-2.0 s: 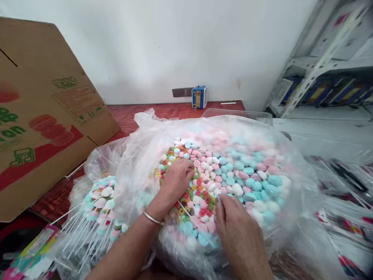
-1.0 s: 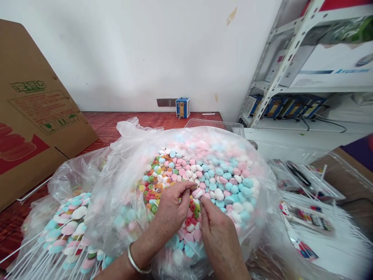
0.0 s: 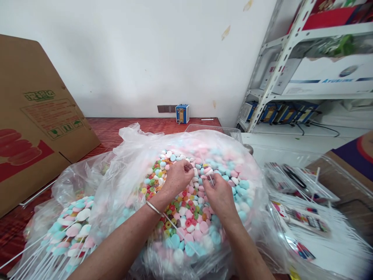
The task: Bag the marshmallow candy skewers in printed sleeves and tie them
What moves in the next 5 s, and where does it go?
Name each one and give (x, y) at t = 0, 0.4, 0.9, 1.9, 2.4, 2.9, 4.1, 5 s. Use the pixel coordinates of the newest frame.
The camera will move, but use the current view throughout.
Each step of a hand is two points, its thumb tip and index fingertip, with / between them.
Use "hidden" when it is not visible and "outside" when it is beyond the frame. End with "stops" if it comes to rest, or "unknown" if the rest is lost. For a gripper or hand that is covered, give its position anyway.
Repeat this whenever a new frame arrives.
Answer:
pink and blue marshmallow skewer: (209, 174) (209, 178) (211, 185) (204, 206) (200, 199) (200, 194) (191, 189) (190, 190)
pink marshmallow pair: (191, 167) (197, 173) (192, 176) (193, 175) (194, 176) (196, 186) (186, 180) (186, 180)
left hand: (192, 171)/(194, 171) (202, 172)/(197, 176) (197, 175)/(190, 170) (196, 180)/(195, 170) (198, 180)/(197, 173) (192, 188)/(199, 181) (180, 171)/(179, 170) (181, 166)/(181, 169)
right hand: (204, 176)/(204, 179) (201, 179)/(203, 180) (206, 191)/(202, 196) (204, 209)/(207, 231) (198, 204)/(196, 217) unknown

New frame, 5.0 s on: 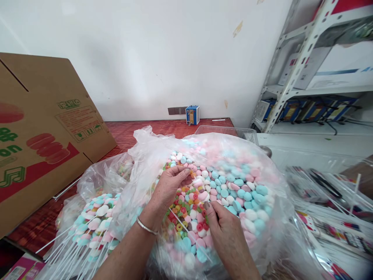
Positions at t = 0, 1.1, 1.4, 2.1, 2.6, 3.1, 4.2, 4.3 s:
pink and blue marshmallow skewer: (202, 193) (202, 204) (205, 203) (235, 176) (237, 188) (242, 189) (219, 217) (219, 217)
pink marshmallow pair: (198, 183) (197, 194) (204, 195) (232, 170) (232, 180) (240, 178) (215, 208) (215, 208)
blue and pink marshmallow pair: hidden hidden hidden hidden (226, 194) (224, 198) (207, 183) (208, 184)
orange gummy ring: (193, 175) hidden hidden hidden (228, 173) (241, 171) (212, 200) (213, 200)
left hand: (192, 169)/(192, 172) (197, 178)/(200, 189) (204, 181)/(212, 192) (229, 188)/(233, 191) (230, 195)/(225, 194) (227, 204)/(225, 192) (210, 188)/(204, 182) (211, 188)/(206, 180)
right hand: (207, 203)/(210, 222) (210, 215)/(203, 222) (210, 208)/(204, 216) (239, 186)/(239, 186) (231, 195)/(229, 198) (230, 196)/(227, 197) (222, 229)/(214, 247) (221, 228)/(214, 246)

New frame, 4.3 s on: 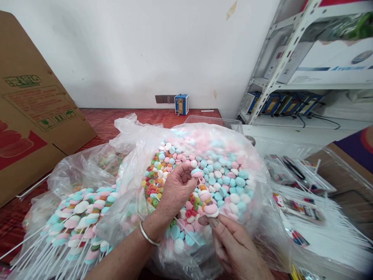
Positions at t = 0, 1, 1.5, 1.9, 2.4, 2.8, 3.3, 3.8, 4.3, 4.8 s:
pink and blue marshmallow skewer: (207, 204) (194, 193) (193, 198) (60, 205) (70, 215) (105, 216) (105, 216) (105, 216) hidden hidden
white stick skewer with white and pink marshmallows: (160, 204) (160, 204) (160, 204) (160, 204) (167, 199) (179, 208) (198, 211) (191, 214) (231, 203) (227, 199)
pink marshmallow pair: (204, 196) (192, 188) (190, 195) hidden hidden hidden hidden hidden hidden hidden
blue and pink marshmallow pair: (197, 173) (186, 177) (181, 180) (39, 193) hidden hidden hidden hidden hidden hidden
orange gummy ring: (202, 188) (190, 181) hidden hidden hidden hidden hidden hidden hidden hidden
right hand: (210, 215)/(202, 231) (196, 205)/(191, 217) (196, 226)/(192, 219) (180, 216)/(174, 208) (177, 212)/(176, 221) (190, 226)/(189, 222) (206, 223)/(206, 209) (202, 230)/(198, 218) (230, 206)/(223, 203) (222, 197)/(218, 205)

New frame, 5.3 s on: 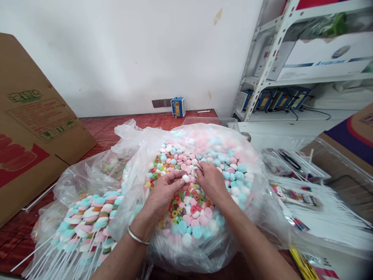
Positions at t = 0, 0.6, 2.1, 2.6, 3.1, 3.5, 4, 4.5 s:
white stick skewer with white and pink marshmallows: (200, 169) (206, 182) (197, 200) (206, 192) (188, 172) (190, 172) (188, 174) (188, 179)
white marshmallow pair: (186, 178) (191, 183) (190, 183) (204, 189) (185, 169) (188, 170) (186, 171) (186, 177)
left hand: (189, 179)/(188, 174) (193, 186)/(190, 177) (193, 188)/(193, 180) (176, 191)/(179, 175) (161, 167)/(167, 166) (166, 164)/(168, 165) (168, 161)/(167, 161) (175, 168)/(172, 167)
right hand: (198, 170)/(196, 172) (195, 181)/(194, 183) unknown

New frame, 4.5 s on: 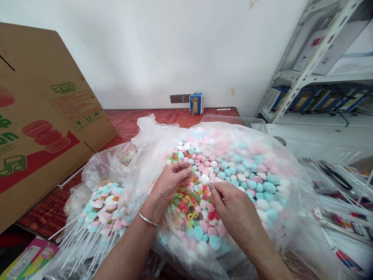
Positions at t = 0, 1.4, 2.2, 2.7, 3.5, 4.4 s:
white stick skewer with white and pink marshmallows: (207, 182) (276, 197) (227, 187) (233, 190) (257, 187) (235, 189)
white marshmallow pair: (205, 180) (275, 194) (226, 184) (232, 188) (257, 185) (235, 188)
white and pink marshmallow pair: hidden hidden (205, 188) (217, 193) (211, 184) hidden
left hand: (195, 170)/(190, 167) (240, 179)/(248, 184) (209, 186)/(204, 180) (217, 192)/(219, 184) (213, 193)/(216, 177) (208, 188)/(213, 185)
right hand: (212, 187)/(214, 199) (268, 202)/(259, 203) (232, 194)/(229, 196) (230, 199)/(223, 191) (247, 196)/(243, 194) (232, 197)/(230, 201)

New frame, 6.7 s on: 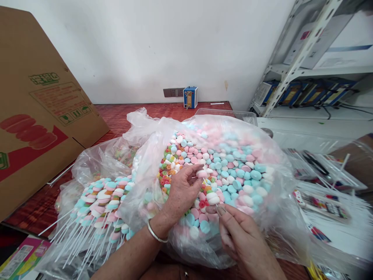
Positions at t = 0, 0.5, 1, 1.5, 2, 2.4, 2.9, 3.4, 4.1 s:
white stick skewer with white and pink marshmallows: (212, 198) (210, 194) (211, 188) (204, 187) (197, 189) (208, 180) (198, 184) (196, 187) (198, 187)
white marshmallow pair: (213, 198) (210, 195) (212, 189) (206, 188) (198, 192) (209, 183) (200, 187) (197, 190) (199, 190)
white and pink marshmallow pair: (202, 173) (203, 174) (205, 178) (198, 177) (191, 180) (204, 169) (194, 173) (190, 178) (192, 176)
left hand: (202, 179)/(205, 166) (202, 179)/(209, 168) (194, 182)/(206, 169) (172, 171)/(174, 175) (187, 175)/(184, 174) (168, 164)/(172, 157) (169, 166)/(171, 167) (186, 169)/(184, 170) (188, 169)/(185, 171)
right hand: (216, 206)/(217, 226) (212, 202)/(211, 218) (216, 197)/(214, 207) (211, 196)/(212, 208) (204, 198)/(205, 211) (212, 193)/(208, 203) (206, 195)/(201, 204) (204, 198)/(203, 211) (204, 200)/(201, 212)

